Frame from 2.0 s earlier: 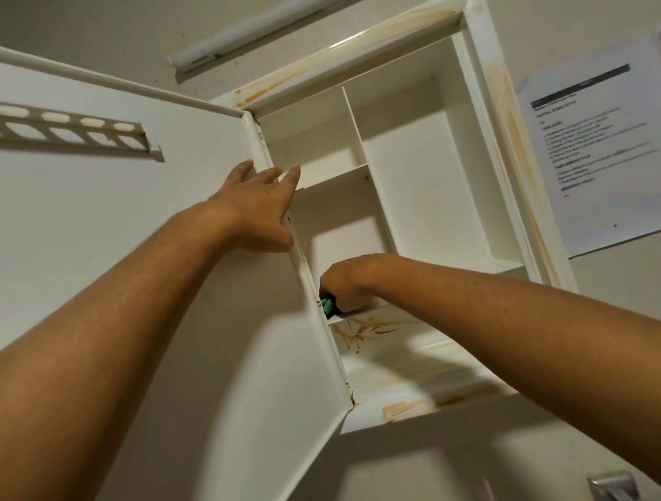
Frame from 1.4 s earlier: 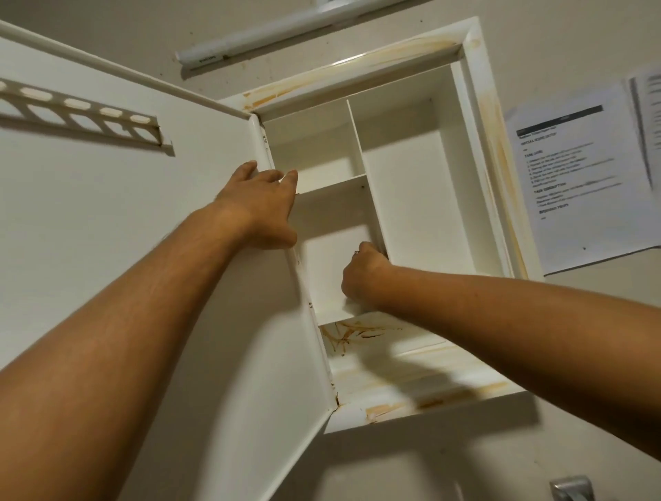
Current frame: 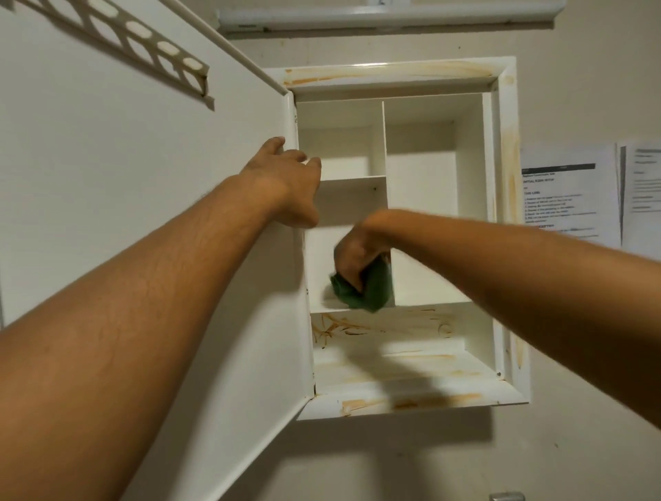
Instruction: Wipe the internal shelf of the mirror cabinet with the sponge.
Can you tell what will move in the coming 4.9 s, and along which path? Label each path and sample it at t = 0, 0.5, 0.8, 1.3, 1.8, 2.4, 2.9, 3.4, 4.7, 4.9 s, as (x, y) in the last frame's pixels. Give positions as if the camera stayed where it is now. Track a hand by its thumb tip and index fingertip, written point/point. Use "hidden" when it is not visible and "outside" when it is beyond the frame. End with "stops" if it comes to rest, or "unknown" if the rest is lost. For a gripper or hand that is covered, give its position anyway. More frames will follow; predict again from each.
green sponge cloth: (366, 286) (311, 252) (312, 293) (316, 293) (321, 296) (357, 299) (358, 299) (337, 230) (312, 255) (321, 295)
right hand: (360, 284)/(353, 279) (319, 261)/(309, 259) (323, 299)/(314, 299) (330, 297)/(320, 303) (333, 291)/(327, 293) (366, 291)/(355, 297) (367, 290)/(353, 293) (347, 229)/(346, 217) (322, 255)/(316, 251) (326, 297)/(320, 290)

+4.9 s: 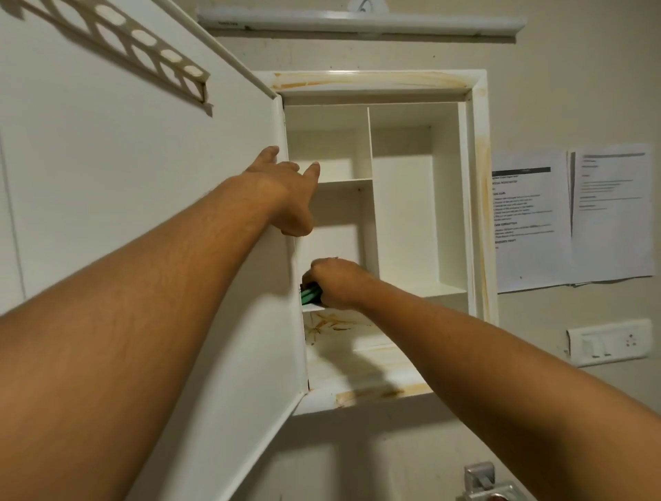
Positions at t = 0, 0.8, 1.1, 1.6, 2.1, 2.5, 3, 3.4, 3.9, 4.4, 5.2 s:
green sponge cloth: (311, 294) (332, 290) (306, 290) (327, 252) (340, 292) (365, 290) (336, 296) (335, 312) (374, 267) (403, 307) (468, 289)
left hand: (284, 219)/(310, 161) (290, 218)/(311, 161) (288, 217)/(311, 162) (297, 223)/(312, 164) (297, 218)/(307, 162) (296, 220)/(302, 181) (294, 219)/(303, 179) (295, 222)/(302, 177) (298, 222)/(305, 169) (292, 227)/(310, 165) (296, 231)/(310, 168)
right hand: (315, 296)/(309, 289) (336, 291)/(323, 289) (315, 298)/(314, 298) (328, 248)/(323, 248) (348, 272)/(344, 277) (357, 288)/(352, 287) (346, 288)/(351, 290) (361, 315)/(334, 315) (391, 278)/(375, 267) (409, 323)/(402, 297) (475, 290)/(471, 274)

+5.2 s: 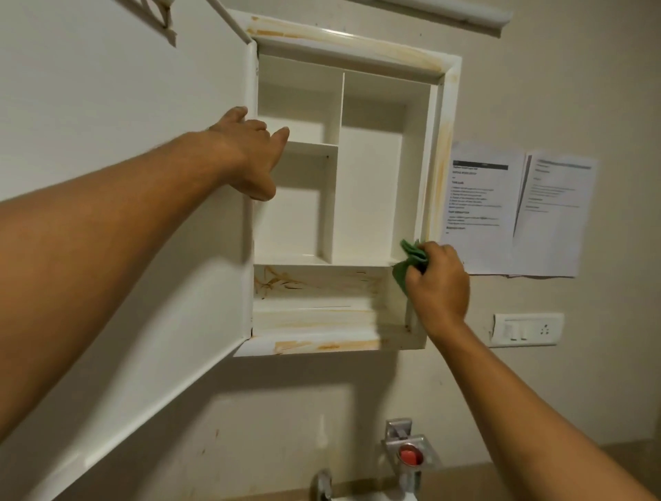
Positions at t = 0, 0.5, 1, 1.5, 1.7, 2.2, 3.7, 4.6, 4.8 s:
green sponge cloth: (410, 264) (339, 281) (363, 290) (383, 309) (386, 306) (325, 276) (358, 281) (280, 305) (333, 299)
left hand: (257, 185)/(279, 125) (284, 227)/(295, 207) (350, 270)/(353, 260) (344, 271)/(335, 269) (310, 251)/(309, 249) (304, 251)/(313, 248) (316, 253)/(304, 240) (332, 229)/(313, 236) (330, 231)/(311, 236)
right hand: (416, 266)/(416, 252) (348, 286)/(346, 269) (378, 277)/(369, 273) (386, 310)/(393, 300) (392, 306)/(401, 299) (322, 281)/(323, 269) (364, 288)/(363, 289) (284, 312)/(284, 305) (347, 306)/(337, 300)

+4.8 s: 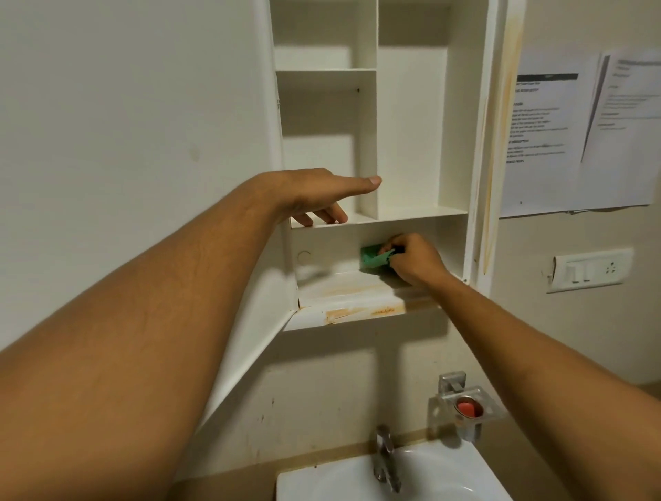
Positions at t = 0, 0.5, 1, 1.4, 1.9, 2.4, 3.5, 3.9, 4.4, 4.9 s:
green sponge cloth: (377, 257) (307, 265) (304, 262) (336, 242) (343, 257) (394, 257) (396, 252) (400, 247) (367, 248) (404, 254)
left hand: (379, 178)/(350, 189) (380, 182)/(352, 193) (383, 187)/(351, 198) (383, 184)/(355, 196) (381, 187)/(352, 197) (385, 197)/(356, 206) (390, 204)/(344, 195) (389, 206)/(343, 192) (392, 211)/(348, 198) (390, 211)/(346, 197)
right hand: (393, 263)/(381, 258) (311, 275)/(304, 266) (312, 278)/(302, 266) (348, 253)/(334, 240) (345, 272)/(343, 264) (406, 260)/(412, 258) (415, 266)/(404, 240) (415, 264)/(409, 242) (370, 264)/(364, 249) (420, 253)/(420, 243)

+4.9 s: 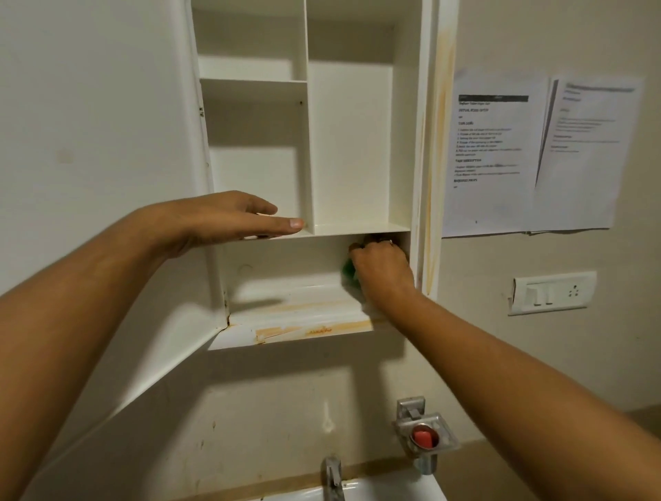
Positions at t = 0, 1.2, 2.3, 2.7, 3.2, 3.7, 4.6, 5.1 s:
green sponge cloth: (351, 271) (232, 289) (265, 306) (270, 290) (350, 288) (303, 306) (339, 296) (402, 249)
left hand: (300, 224)/(281, 210) (311, 218)/(290, 224) (303, 212)/(286, 218) (306, 211)/(294, 217) (302, 213)/(292, 218) (302, 214)/(288, 221) (322, 292)/(300, 247) (310, 287)/(309, 231)
right hand: (367, 270)/(368, 260) (239, 306)/(235, 302) (285, 307)/(262, 307) (276, 304)/(267, 294) (361, 306)/(353, 290) (318, 319)/(299, 298) (336, 313)/(327, 302) (403, 299)/(400, 288)

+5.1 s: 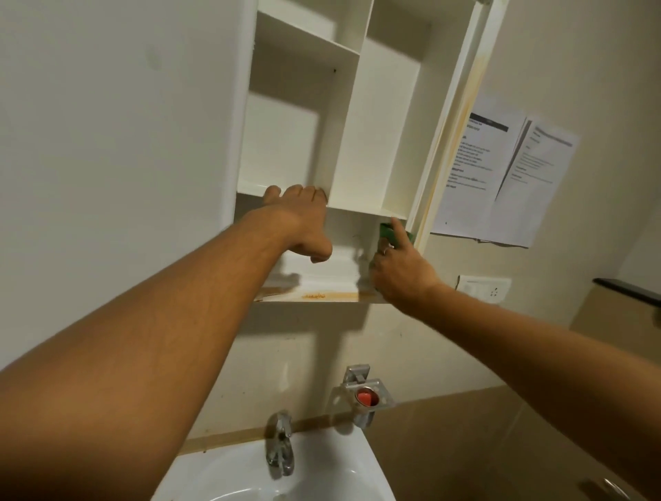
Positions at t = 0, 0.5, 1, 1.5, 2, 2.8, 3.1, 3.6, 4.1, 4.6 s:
green sponge cloth: (393, 234) (383, 226) (384, 226) (384, 225) (373, 242) (374, 225) (369, 225) (376, 227) (320, 220) (305, 221)
left hand: (317, 254)/(319, 200) (318, 252)/(319, 198) (319, 251)/(317, 200) (321, 248)/(318, 201) (321, 249)/(318, 205) (334, 236)/(336, 206) (321, 232)/(344, 210) (306, 230)/(314, 189) (231, 203)/(254, 185) (235, 208)/(256, 187)
right hand: (388, 278)/(384, 268) (363, 264)/(369, 253) (362, 256)/(369, 252) (374, 254)/(370, 250) (365, 256)/(367, 254) (380, 232)/(380, 219) (375, 236)/(376, 218) (377, 237)/(380, 221) (325, 228)/(326, 215) (314, 228)/(313, 218)

